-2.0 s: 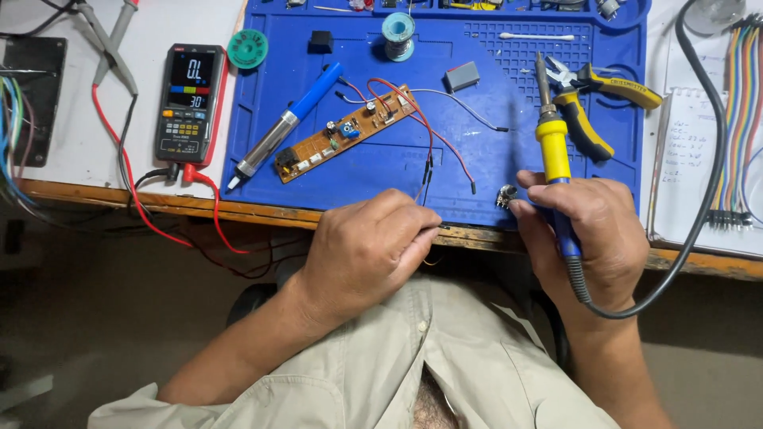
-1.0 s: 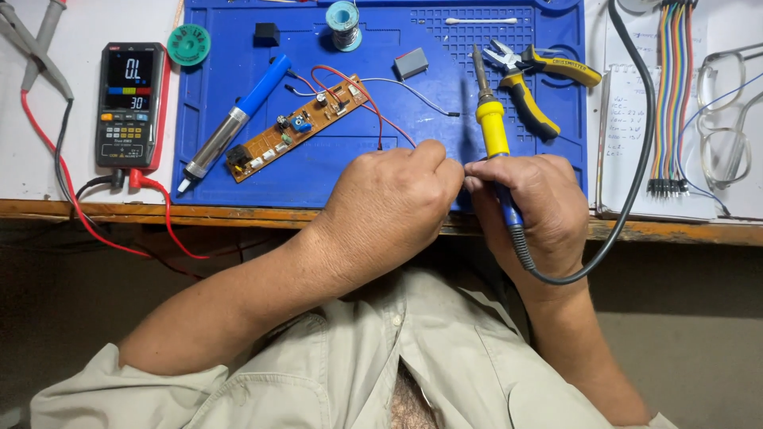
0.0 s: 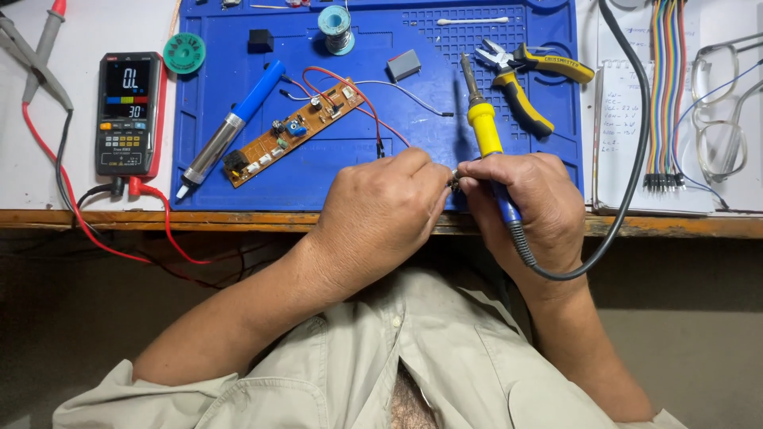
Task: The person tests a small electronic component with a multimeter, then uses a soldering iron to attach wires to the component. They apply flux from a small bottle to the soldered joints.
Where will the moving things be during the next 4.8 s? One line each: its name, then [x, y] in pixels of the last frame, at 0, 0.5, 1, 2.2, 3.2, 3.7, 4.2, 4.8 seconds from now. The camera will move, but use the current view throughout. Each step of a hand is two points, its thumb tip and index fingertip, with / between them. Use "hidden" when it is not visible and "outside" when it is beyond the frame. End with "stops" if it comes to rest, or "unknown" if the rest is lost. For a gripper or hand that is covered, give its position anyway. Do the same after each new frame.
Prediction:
yellow and blue soldering iron: [488, 141] [478, 139] [515, 105] [506, 106] [466, 110] [519, 108] [546, 117] [490, 109]
small metal potentiometer: [455, 182] [454, 177] [481, 159] [476, 163] [451, 155] [455, 150] stops
red jumper wire: [380, 122] [380, 122] [380, 122] [380, 122] [380, 122] [380, 122] [380, 122] [374, 92]
left hand: [445, 191]/[430, 194] [440, 191]/[427, 190] [438, 174]/[440, 172] [437, 178]/[435, 173] [422, 199]/[416, 170] [419, 201]/[407, 172] [387, 186]/[374, 154] [402, 130]/[403, 138]
right hand: [470, 175]/[472, 172] [461, 179]/[462, 171] [488, 168]/[536, 140] [480, 169]/[524, 146] [464, 158]/[458, 149] [511, 156]/[520, 148] [562, 167]/[574, 130] [478, 173]/[486, 152]

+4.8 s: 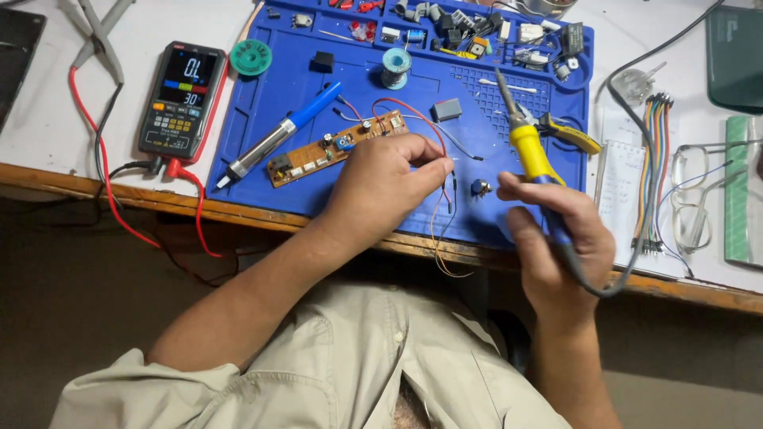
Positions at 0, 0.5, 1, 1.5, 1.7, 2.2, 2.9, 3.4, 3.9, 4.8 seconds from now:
yellow and blue soldering iron: [533, 158] [484, 150] [477, 155] [471, 155] [538, 154] [579, 181] outside [636, 103] [568, 154] [575, 156]
small metal potentiometer: [479, 188] [479, 188] [479, 188] [479, 188] [479, 188] [479, 188] [479, 188] [479, 188] [494, 195] [522, 207]
thin brown jumper wire: [448, 273] [448, 273] [448, 273] [448, 273] [448, 273] [485, 243] [467, 257] [460, 235] [465, 250] [473, 272]
red jumper wire: [430, 125] [420, 141] [410, 144] [412, 147] [417, 146] [429, 131] stops
left hand: [448, 162]/[444, 169] [448, 172]/[451, 169] [446, 183]/[451, 177] [441, 181]/[446, 178] [418, 161]/[419, 149] [490, 258]/[485, 232] [456, 280]/[457, 259] [448, 244]/[449, 224] [481, 195]/[488, 198] [491, 231]/[478, 232]
right hand: [513, 209]/[524, 192] [462, 190]/[485, 181] [458, 196]/[481, 186] [453, 198]/[476, 187] [512, 200]/[533, 189] [565, 222]/[583, 214] outside [664, 158]/[668, 147] [530, 207]/[538, 201] [538, 208]/[564, 203]

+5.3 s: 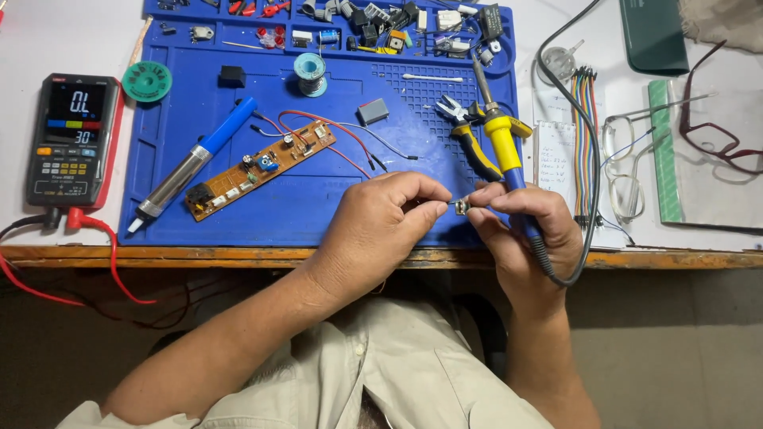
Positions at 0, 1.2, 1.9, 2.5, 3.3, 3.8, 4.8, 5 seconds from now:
yellow and blue soldering iron: [507, 150] [500, 160] [474, 158] [501, 92] outside [408, 5] stops
small metal potentiometer: [461, 206] [454, 219] [445, 217] [414, 223] [365, 241] stops
thin brown jumper wire: [381, 288] [392, 285] [386, 284] [351, 281] hidden hidden hidden hidden
left hand: [442, 205]/[449, 202] [445, 227]/[458, 197] [435, 236]/[454, 203] [389, 241]/[405, 214] [337, 251]/[349, 223] [335, 242]/[345, 215] stops
right hand: [472, 213]/[499, 208] [468, 224]/[493, 226] [453, 229]/[465, 222] [550, 161]/[549, 95] outside outside outside outside

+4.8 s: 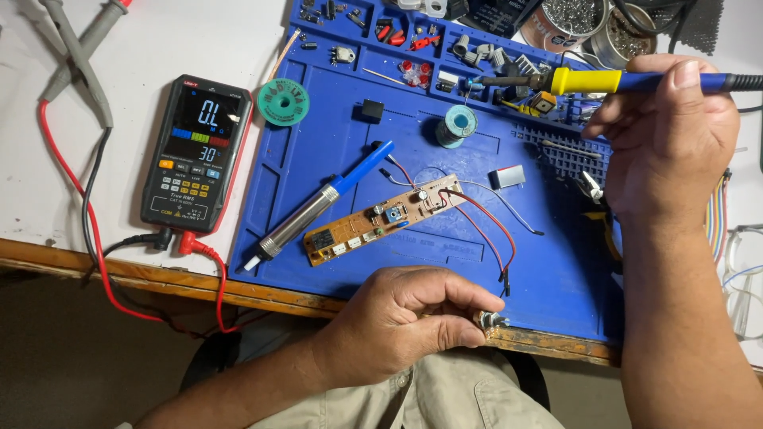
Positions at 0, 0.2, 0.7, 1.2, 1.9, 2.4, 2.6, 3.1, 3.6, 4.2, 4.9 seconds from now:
yellow and blue soldering iron: [595, 81] [593, 83] [754, 216] [638, 349] [630, 348] [632, 370] [633, 371] [635, 378] [628, 388] [618, 359] [621, 362]
small metal potentiometer: [490, 321] [492, 319] [477, 288] stops
thin brown jumper wire: hidden hidden [485, 326] [476, 337] stops
left hand: [482, 337]/[496, 307] [483, 336]/[497, 305] [471, 310]/[480, 274] [469, 310]/[475, 273] [472, 313]/[476, 277] [475, 311]/[474, 276] [475, 311]/[474, 277] [477, 311]/[479, 275] stops
right hand: [684, 64]/[636, 68] [683, 65]/[634, 69] outside [739, 398]/[688, 352] [731, 395]/[679, 352] outside/[689, 378] outside/[693, 383] outside/[698, 395] outside/[700, 418] [676, 413]/[683, 382] [682, 418]/[684, 383]

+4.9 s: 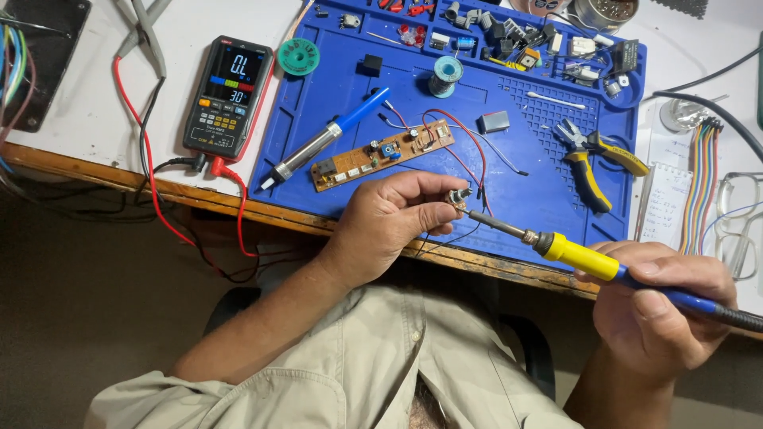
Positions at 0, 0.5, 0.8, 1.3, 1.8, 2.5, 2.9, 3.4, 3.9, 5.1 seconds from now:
yellow and blue soldering iron: [591, 261] [598, 259] [597, 259] [599, 262] [600, 261] [599, 265] [618, 260] [616, 258] [629, 229] [573, 15]
thin brown jumper wire: [455, 240] [457, 239] [457, 239] [457, 239] [457, 238] [458, 239] [462, 237] [462, 238] [461, 237] [458, 216]
right hand: [645, 303]/[647, 272] [661, 296]/[653, 267] [665, 292]/[650, 265] [667, 299]/[655, 273] [669, 299]/[658, 271] [668, 303]/[661, 275] [690, 305]/[674, 273] [685, 302]/[671, 272] [700, 271]/[685, 239] outside/[623, 3]

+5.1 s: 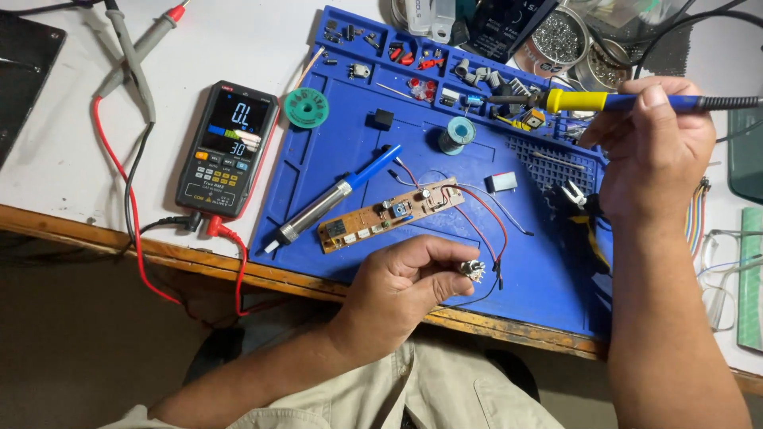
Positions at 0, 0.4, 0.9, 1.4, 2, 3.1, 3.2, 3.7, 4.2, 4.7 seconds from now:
yellow and blue soldering iron: [584, 101] [574, 102] [573, 103] [570, 106] [682, 258] [616, 316] [616, 317] [623, 330] [626, 328] [612, 326]
left hand: [470, 284]/[474, 258] [468, 284]/[475, 258] [470, 284]/[476, 258] [468, 285]/[474, 258] [461, 277]/[468, 248] stops
right hand: [650, 93]/[631, 96] [637, 94]/[621, 98] [636, 93]/[618, 97] [633, 95]/[616, 100] outside/[735, 254] [711, 354]/[666, 320] [711, 357]/[669, 323] [719, 381]/[681, 335] stops

